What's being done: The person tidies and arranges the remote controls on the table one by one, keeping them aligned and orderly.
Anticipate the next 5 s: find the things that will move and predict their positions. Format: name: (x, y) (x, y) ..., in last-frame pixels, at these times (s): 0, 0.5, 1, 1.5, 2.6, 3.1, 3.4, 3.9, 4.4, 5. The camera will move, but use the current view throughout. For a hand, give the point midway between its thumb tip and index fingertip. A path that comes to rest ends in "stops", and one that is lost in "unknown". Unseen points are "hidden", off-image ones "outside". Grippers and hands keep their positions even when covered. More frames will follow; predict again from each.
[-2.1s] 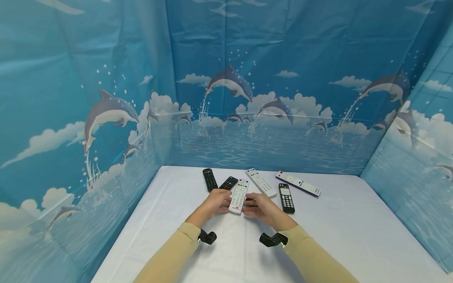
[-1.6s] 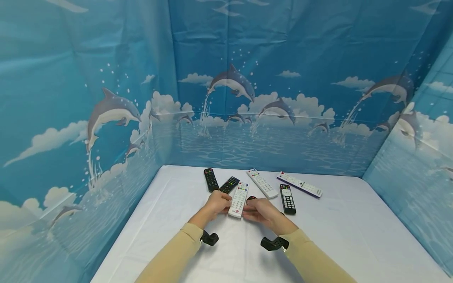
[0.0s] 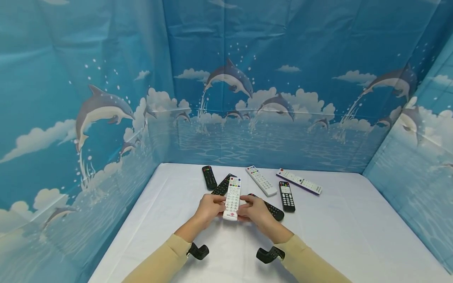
white remote with red logo: (232, 198) (226, 201) (215, 207) (204, 212) (193, 219) stops
left hand: (233, 203) (226, 205) (216, 211) (205, 216) (193, 223) (194, 219) (194, 219) (194, 217) (198, 194) (208, 183)
right hand: (245, 205) (239, 205) (228, 211) (218, 215) (209, 218) (209, 219) (209, 219) (210, 219) (217, 206) (230, 191)

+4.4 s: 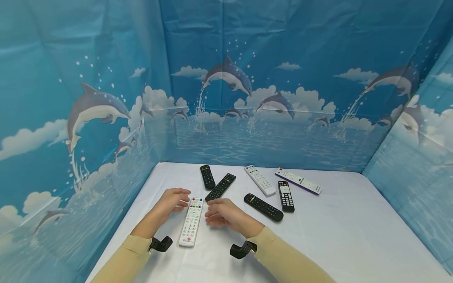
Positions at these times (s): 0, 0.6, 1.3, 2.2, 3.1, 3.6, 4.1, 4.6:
left hand: (196, 194) (207, 183) (217, 184) (220, 184) (220, 188) stops
right hand: (216, 207) (229, 191) (236, 189) (234, 190) (234, 192) stops

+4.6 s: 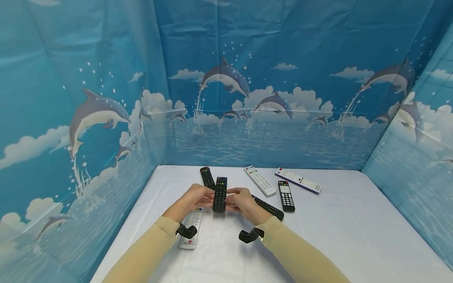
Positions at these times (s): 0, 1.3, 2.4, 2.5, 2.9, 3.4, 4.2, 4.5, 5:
long black rectangular remote: (220, 194) (210, 211) (208, 222) stops
left hand: (221, 192) (212, 208) (210, 221) (210, 221) (210, 219) (211, 219) (211, 221) (211, 220) (210, 199)
right hand: (234, 196) (226, 209) (223, 220) (224, 221) (224, 223) (223, 224) (223, 225) (224, 225) (227, 200)

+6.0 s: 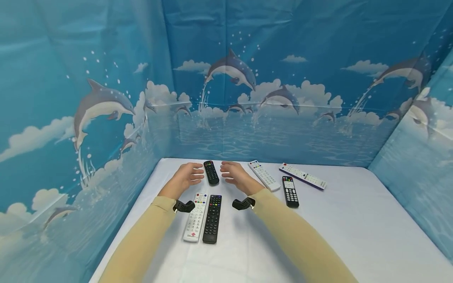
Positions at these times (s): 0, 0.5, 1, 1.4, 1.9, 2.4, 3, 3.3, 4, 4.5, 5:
short black remote: (211, 173) (211, 173) (211, 173) (213, 175) (215, 174) (216, 173) (220, 178) (222, 182) (228, 200) (229, 211) (229, 216)
left hand: (208, 165) (209, 166) (209, 168) (214, 175) (217, 176) (218, 175) (222, 180) (225, 184) (230, 202) (232, 212) (231, 214)
right hand: (229, 165) (228, 164) (228, 167) (228, 173) (228, 176) (230, 174) (234, 178) (237, 181) (243, 200) (245, 211) (245, 216)

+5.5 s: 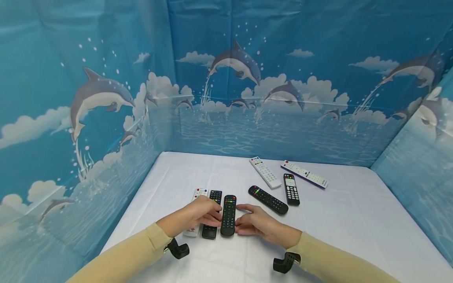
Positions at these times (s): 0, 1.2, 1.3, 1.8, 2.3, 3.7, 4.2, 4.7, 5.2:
short black remote: (229, 215) (238, 213) stops
black rounded remote: (268, 200) (268, 200) (268, 200) (268, 200) (267, 199) (267, 206) (265, 207) (260, 210) (252, 215)
left hand: (228, 209) (229, 208) (229, 207) (241, 205) (259, 203) (267, 201) (266, 203) (261, 207) (254, 212)
right hand: (245, 214) (245, 215) (246, 215) (256, 209) (271, 195) (279, 202) (277, 204) (274, 206) (267, 212)

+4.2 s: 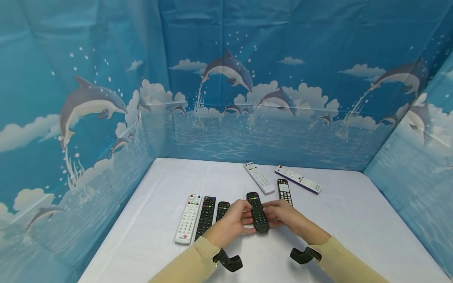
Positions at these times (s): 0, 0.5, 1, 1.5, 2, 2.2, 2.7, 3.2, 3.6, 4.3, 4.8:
black rounded remote: (258, 212) (253, 215) (245, 220) (240, 224) (238, 225) stops
left hand: (258, 208) (253, 212) (246, 217) (241, 218) (240, 217) (240, 218) (238, 218) (238, 219) (237, 219) (244, 189) (247, 172)
right hand: (270, 209) (266, 211) (260, 217) (256, 222) (254, 226) (254, 227) (254, 228) (253, 227) (253, 227) (265, 196) (273, 171)

